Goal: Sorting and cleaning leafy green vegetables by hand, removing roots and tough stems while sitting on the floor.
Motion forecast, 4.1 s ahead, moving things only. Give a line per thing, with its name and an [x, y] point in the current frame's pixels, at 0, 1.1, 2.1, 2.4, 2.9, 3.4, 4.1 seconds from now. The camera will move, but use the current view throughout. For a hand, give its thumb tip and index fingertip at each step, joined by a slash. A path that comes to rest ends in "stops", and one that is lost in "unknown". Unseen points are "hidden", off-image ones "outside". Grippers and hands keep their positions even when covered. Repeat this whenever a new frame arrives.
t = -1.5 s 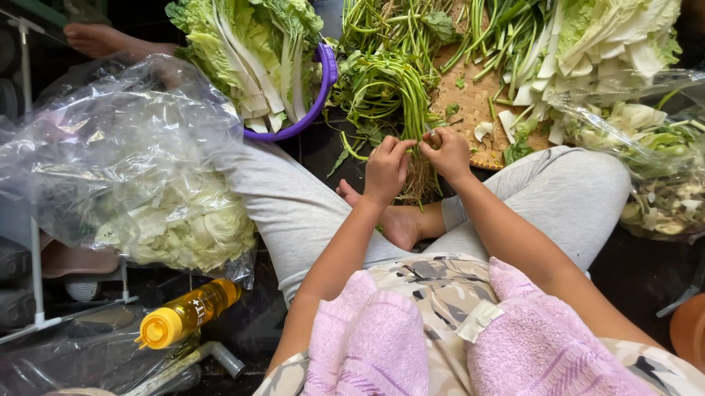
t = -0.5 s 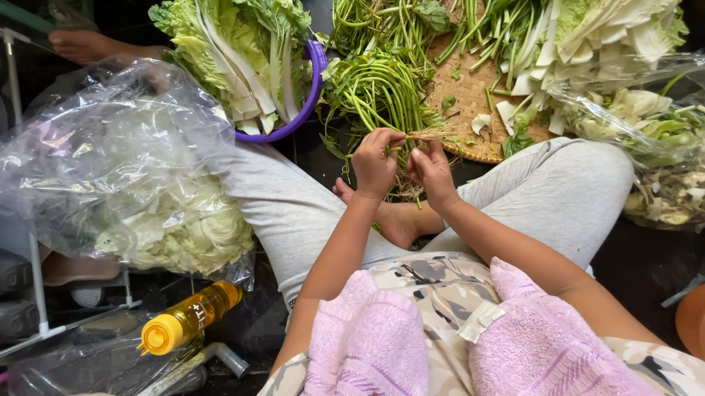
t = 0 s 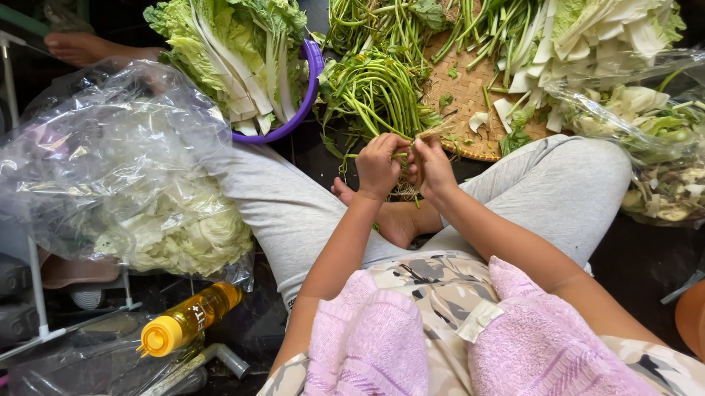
small wooden-handled knife: [418, 165] [407, 119] [419, 129] [414, 144] [434, 125] [430, 140] [423, 160]
handful of water spinach stems: [380, 123] [351, 73] [300, 51] [377, 169] [341, 166] stops
left hand: [409, 145]/[408, 147] [243, 12]/[256, 8] outside [438, 97]/[430, 81] [415, 136]/[413, 131] [402, 133]/[406, 123] [403, 134]/[399, 134]
right hand: [417, 138]/[419, 139] [398, 124]/[405, 121] [412, 141]/[417, 136] [402, 160]/[414, 155] [421, 145]/[424, 139] [432, 122]/[420, 119] [422, 133]/[420, 131]

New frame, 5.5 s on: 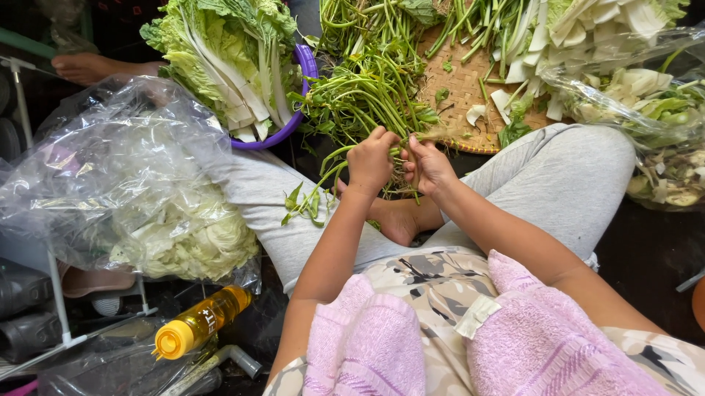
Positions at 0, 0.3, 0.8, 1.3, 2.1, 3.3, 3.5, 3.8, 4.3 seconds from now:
small wooden-handled knife: [415, 167] [426, 157] [414, 172] [410, 172] [400, 157] [407, 171] [412, 171] stops
handful of water spinach stems: [336, 168] [329, 161] [328, 163] [336, 168] [331, 165] [336, 175] [339, 176] [342, 161] [342, 154]
left hand: [396, 146]/[396, 144] [388, 151]/[386, 141] [380, 148]/[382, 147] [394, 153]/[394, 153] [330, 114]/[334, 120] [394, 140]/[395, 140] [397, 145]/[398, 146] [400, 135]/[403, 125] [403, 135]/[402, 137]
right hand: [410, 136]/[412, 139] [427, 126]/[419, 135] [411, 146]/[403, 144] [407, 145]/[408, 142] [402, 167]/[405, 159] [407, 148]/[406, 141] [414, 143]/[412, 142] [419, 152]/[413, 152] [416, 143]/[416, 145]

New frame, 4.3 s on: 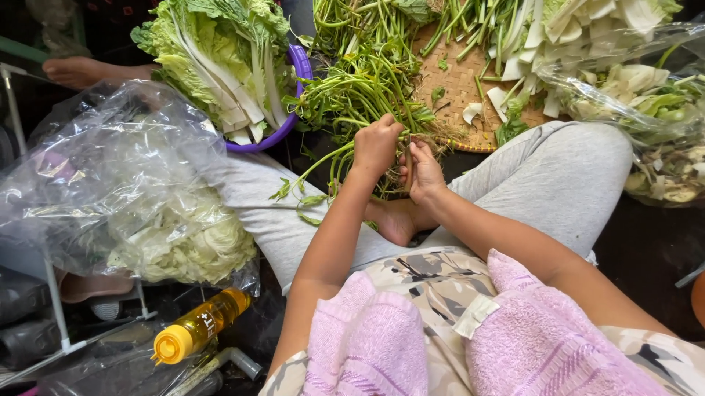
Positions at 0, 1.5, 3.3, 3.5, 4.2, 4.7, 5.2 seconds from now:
small wooden-handled knife: [409, 168] hidden hidden hidden hidden [406, 184] [409, 182]
left hand: [397, 134]/[395, 136] [418, 152]/[415, 155] [409, 163]/[407, 143] [397, 156]/[390, 137] [375, 132]/[373, 139] [382, 143]/[377, 142] [387, 150]/[379, 148]

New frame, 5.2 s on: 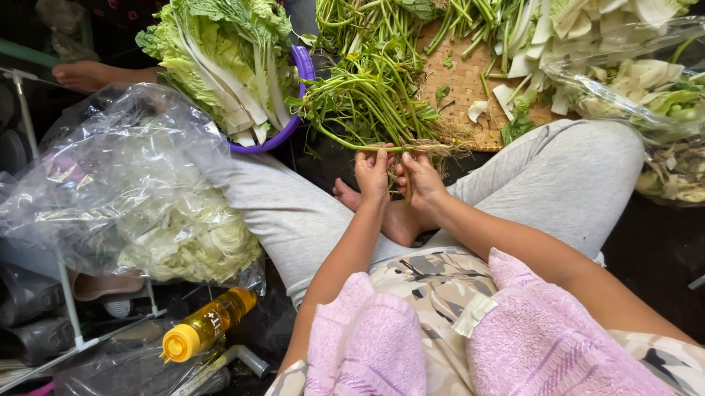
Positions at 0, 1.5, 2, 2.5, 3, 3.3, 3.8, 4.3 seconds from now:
small wooden-handled knife: [408, 179] [405, 184] [409, 179] [419, 169] [407, 178] stops
handful of water spinach stems: [344, 142] [350, 131] [355, 133] [356, 114] [357, 121] [359, 124] [360, 126] [350, 114]
left hand: [385, 147]/[377, 145] [383, 141]/[381, 146] [390, 144]/[388, 149] [382, 139]/[382, 133] [388, 130]/[382, 133] [391, 133]/[386, 138] [392, 138]/[386, 141] [370, 136]/[371, 140]
right hand: [403, 153]/[406, 149] [402, 158]/[408, 160] [406, 151]/[408, 152] [421, 144]/[415, 151] [405, 155]/[396, 154] [405, 150]/[404, 151] stops

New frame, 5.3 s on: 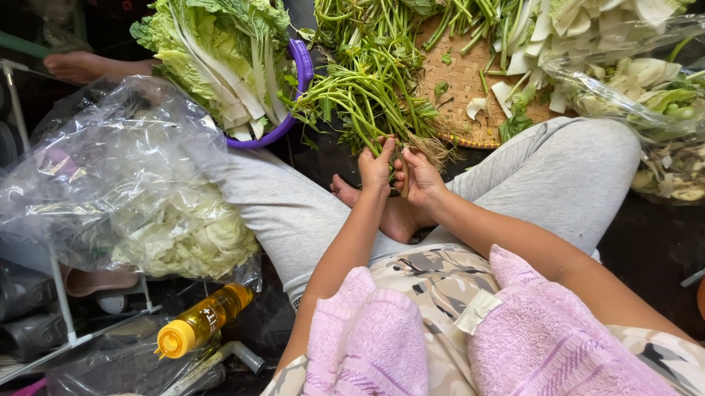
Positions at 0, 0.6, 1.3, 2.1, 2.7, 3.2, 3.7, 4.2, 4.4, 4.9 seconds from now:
handful of water spinach stems: [358, 121] [358, 105] [365, 116] [364, 114] [371, 120] [401, 102] [513, 17] outside outside [471, 16]
bunch of water spinach with roots: [383, 97] [383, 97] [383, 97] [383, 97] [383, 97] [383, 97] [383, 97] [383, 97] [383, 97] [368, 107]
left hand: [390, 138]/[386, 137] [381, 126]/[379, 121] [402, 130]/[396, 126] [397, 129]/[391, 128] [384, 156]/[380, 153] [400, 145]/[392, 116] [367, 123]/[359, 113] [364, 119]/[363, 114] [368, 113]/[364, 110] [373, 120]/[368, 115]
right hand: [402, 147]/[409, 155] [409, 145]/[402, 146] [407, 143]/[399, 142] [406, 140]/[417, 150] [389, 146]/[394, 147] [410, 153]/[423, 153] [568, 98]/[562, 84] unknown

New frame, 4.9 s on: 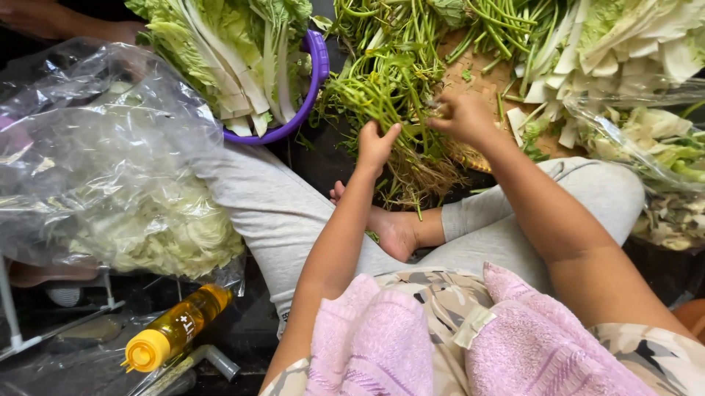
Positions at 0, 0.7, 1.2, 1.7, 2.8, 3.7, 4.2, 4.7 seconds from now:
small wooden-handled knife: hidden [489, 160] [453, 158] [435, 207] [436, 198] [427, 202] [426, 203] [434, 198]
bunch of water spinach with roots: [391, 108] [378, 147] [376, 145] [375, 146] [369, 138] stops
left hand: [398, 124]/[391, 117] [388, 181]/[355, 185] [396, 189]/[399, 178] [415, 180]/[420, 177] [384, 171]/[389, 164] [401, 179]/[406, 168] [412, 173]/[411, 175] [421, 187]/[419, 189]
right hand: [425, 126]/[434, 108] [463, 161]/[466, 150] [448, 172]/[454, 156] [433, 191]/[428, 181] [439, 168]/[432, 167] [422, 179]/[418, 167] [420, 178]/[420, 168] [434, 169]/[435, 169]

